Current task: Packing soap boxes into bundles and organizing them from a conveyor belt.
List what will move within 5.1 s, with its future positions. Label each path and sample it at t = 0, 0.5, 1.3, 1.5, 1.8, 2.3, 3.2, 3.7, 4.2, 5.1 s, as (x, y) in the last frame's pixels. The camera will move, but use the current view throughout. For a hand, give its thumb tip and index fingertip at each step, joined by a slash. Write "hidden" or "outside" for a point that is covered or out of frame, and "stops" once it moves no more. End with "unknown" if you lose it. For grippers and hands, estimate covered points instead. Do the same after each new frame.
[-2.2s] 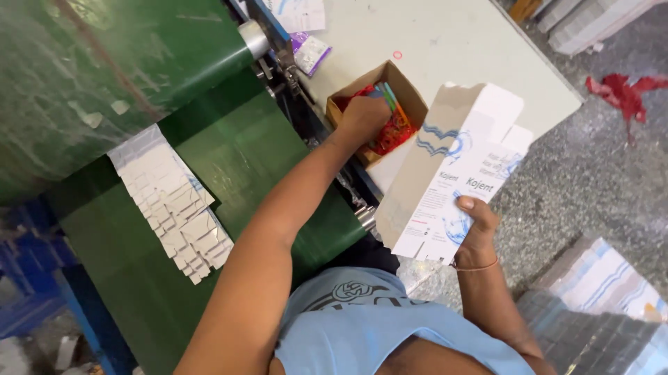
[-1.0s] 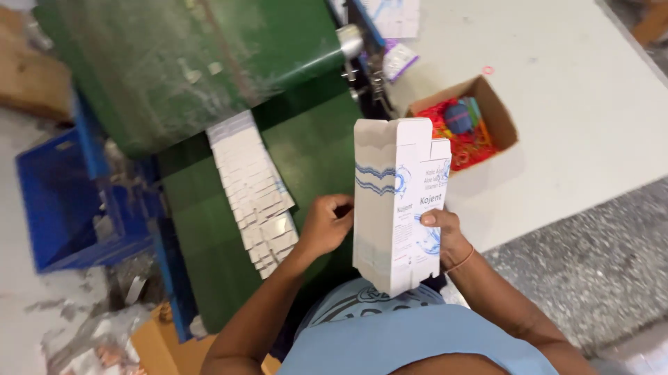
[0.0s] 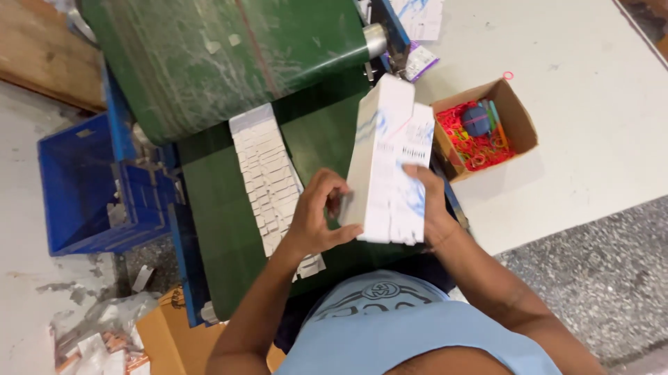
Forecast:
bundle of white and blue Kojent soap cartons: (390, 165) (406, 131) (571, 179) (565, 184) stops
second bundle of white and blue Kojent soap cartons: (271, 182) (271, 182) (271, 182) (271, 182) (265, 210) (269, 167) (264, 143) (266, 144) (264, 148) (267, 156)
red rubber band: (388, 141) (405, 139) hidden hidden hidden hidden hidden hidden hidden hidden
left hand: (363, 226)/(346, 194) (375, 229)/(367, 219) (321, 232)/(319, 228) (254, 243)/(247, 234) (272, 286)/(247, 270) (261, 189)/(240, 179) (240, 141)/(238, 127) (251, 148)/(243, 136) (251, 155)/(242, 143) (245, 157)/(245, 150)
right hand: (406, 169)/(379, 153) (412, 147)/(397, 124) (558, 162)/(573, 166) (459, 142)/(470, 127) (251, 156)/(252, 117) (251, 167)/(248, 144) (265, 146)/(261, 110) (269, 152)/(262, 117) (272, 159)/(264, 124) (276, 163)/(267, 134)

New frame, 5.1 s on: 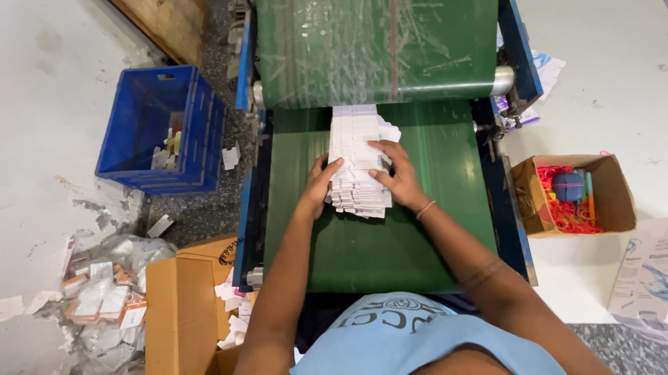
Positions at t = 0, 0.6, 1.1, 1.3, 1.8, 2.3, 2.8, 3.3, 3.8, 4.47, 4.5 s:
second bundle of white and blue Kojent soap cartons: (359, 165) (364, 202) (429, 157) (434, 157) (436, 156) (440, 155) (429, 158) (431, 164) (431, 174) stops
left hand: (338, 159)/(332, 153) (344, 242)/(338, 203) (408, 243)/(408, 171) (423, 228)/(416, 156) (417, 216)/(408, 143) (422, 217)/(421, 144) (438, 233)/(408, 156) (436, 231)/(410, 163) (437, 241)/(411, 174) (439, 250)/(413, 182) (439, 251)/(414, 183)
right hand: (371, 173)/(371, 145) (364, 225)/(381, 187) (431, 224)/(447, 156) (425, 229)/(439, 158) (422, 213)/(434, 154) (427, 213)/(438, 148) (415, 181)/(457, 129) (424, 183)/(459, 135) (425, 193)/(460, 145) (426, 201)/(462, 152) (426, 202)/(462, 153)

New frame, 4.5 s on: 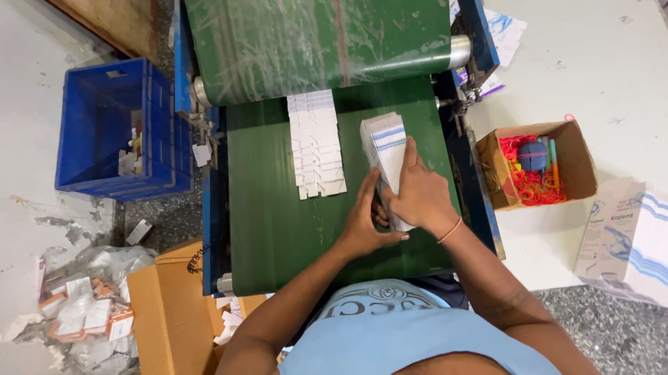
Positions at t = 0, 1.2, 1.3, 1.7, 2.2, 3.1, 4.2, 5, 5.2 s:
second bundle of white and blue Kojent soap cartons: (387, 169) (378, 159) (380, 163) (398, 161) (384, 149) (390, 138) (387, 148) (378, 161) (382, 128)
left hand: (404, 238)/(374, 172) (295, 103)/(297, 103) (302, 107)/(302, 107) (280, 151)/(276, 141) (349, 204)/(343, 170) (395, 211)/(364, 126) (283, 143)/(281, 136) (378, 225)/(364, 162) (379, 190)/(363, 119)
right hand: (386, 192)/(418, 137) (375, 178)/(404, 122) (376, 179)/(406, 122) (402, 172)/(420, 132) (377, 172)/(412, 122) (366, 157)/(413, 95) (379, 164)/(420, 111) (387, 228)/(393, 155) (386, 184)/(393, 118)

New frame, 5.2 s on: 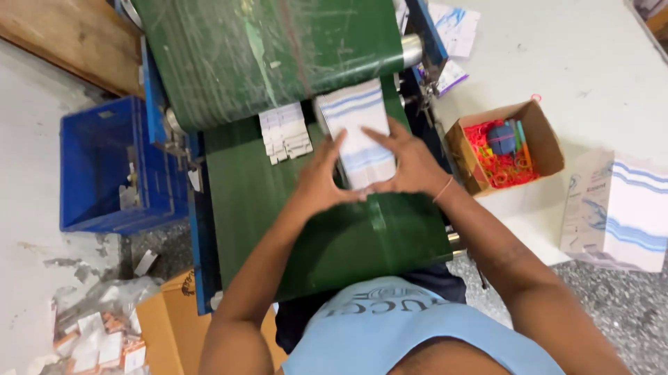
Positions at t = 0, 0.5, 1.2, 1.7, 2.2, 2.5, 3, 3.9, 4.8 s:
second bundle of white and blue Kojent soap cartons: (357, 138) (366, 146) (374, 147) (368, 158) (370, 159) (364, 151) (360, 157) (377, 165) (561, 265)
left hand: (364, 198)/(339, 131) (369, 208)/(339, 130) (376, 186)/(356, 149) (283, 194)/(288, 191) (267, 188)/(269, 186) (206, 247)/(193, 253) (369, 222)/(342, 166) (371, 188)/(337, 153) (506, 170)/(517, 169)
right hand: (368, 192)/(366, 127) (352, 170)/(388, 106) (365, 161)/(401, 104) (358, 169)/(394, 114) (361, 171)/(395, 114) (353, 164)/(388, 107) (379, 233)/(376, 152) (390, 173)/(408, 125) (571, 292)/(544, 258)

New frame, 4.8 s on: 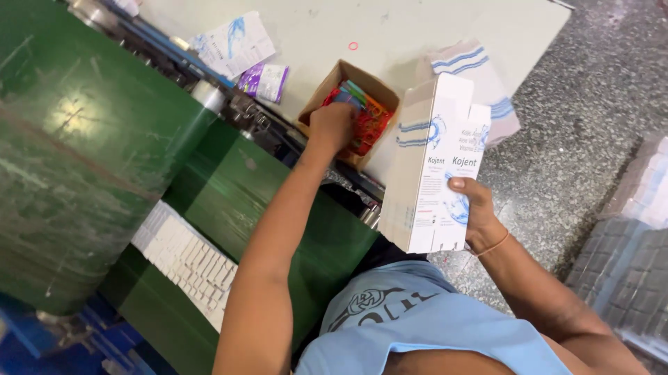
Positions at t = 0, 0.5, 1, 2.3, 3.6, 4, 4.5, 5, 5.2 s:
bundle of white and blue Kojent soap cartons: (475, 89) (475, 89) (475, 89) (475, 89) (451, 78) (461, 73) (462, 59) (483, 13) (461, 12)
second bundle of white and blue Kojent soap cartons: (434, 167) (395, 183) (361, 203) (405, 137) (426, 143) (419, 138) (421, 84) (431, 31) (422, 43)
left hand: (350, 119)/(357, 111) (361, 186)/(365, 181) (303, 185)/(331, 183) (371, 226)/(366, 218) (444, 196)/(428, 143) (434, 189)/(418, 136) (437, 138)/(429, 84) (442, 156)/(436, 117) (395, 231)/(404, 198)
right hand: (453, 185)/(424, 168) (423, 199)/(388, 184) (392, 206)/(359, 198) (413, 154)/(401, 134) (448, 121)/(453, 100) (466, 105)/(468, 93) (437, 136)/(458, 91) (443, 71)/(468, 26) (439, 81)/(470, 41)

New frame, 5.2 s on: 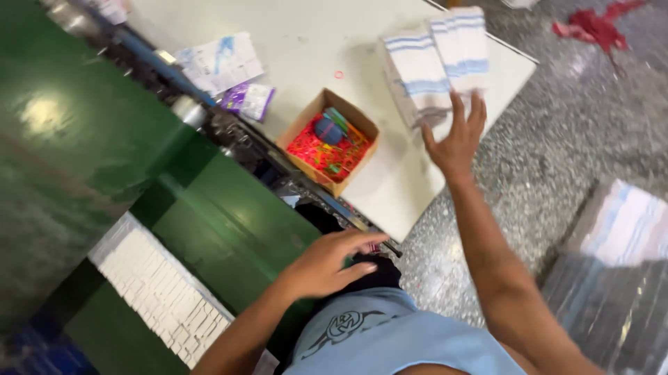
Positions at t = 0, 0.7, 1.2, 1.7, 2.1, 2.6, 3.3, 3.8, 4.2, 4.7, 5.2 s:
stack of flat white soap cartons: (162, 290) outside (111, 350) (122, 356) (129, 364) outside outside outside outside outside outside
left hand: (372, 267)/(383, 234) outside (141, 305)/(116, 297) (142, 320)/(119, 308) (150, 321)/(130, 309) (149, 338)/(132, 322) (177, 335)/(144, 328) (181, 343)/(146, 336) (186, 349)/(150, 342) (194, 356)/(157, 349) (153, 343)/(137, 329)
right hand: (423, 125)/(452, 93) outside/(212, 367) (144, 325)/(103, 290) (155, 328)/(114, 293) (163, 337)/(118, 306) (166, 345)/(122, 312) (176, 353)/(136, 312) (180, 361)/(139, 319) (189, 364)/(146, 320) (197, 370)/(157, 323) (147, 342)/(109, 305)

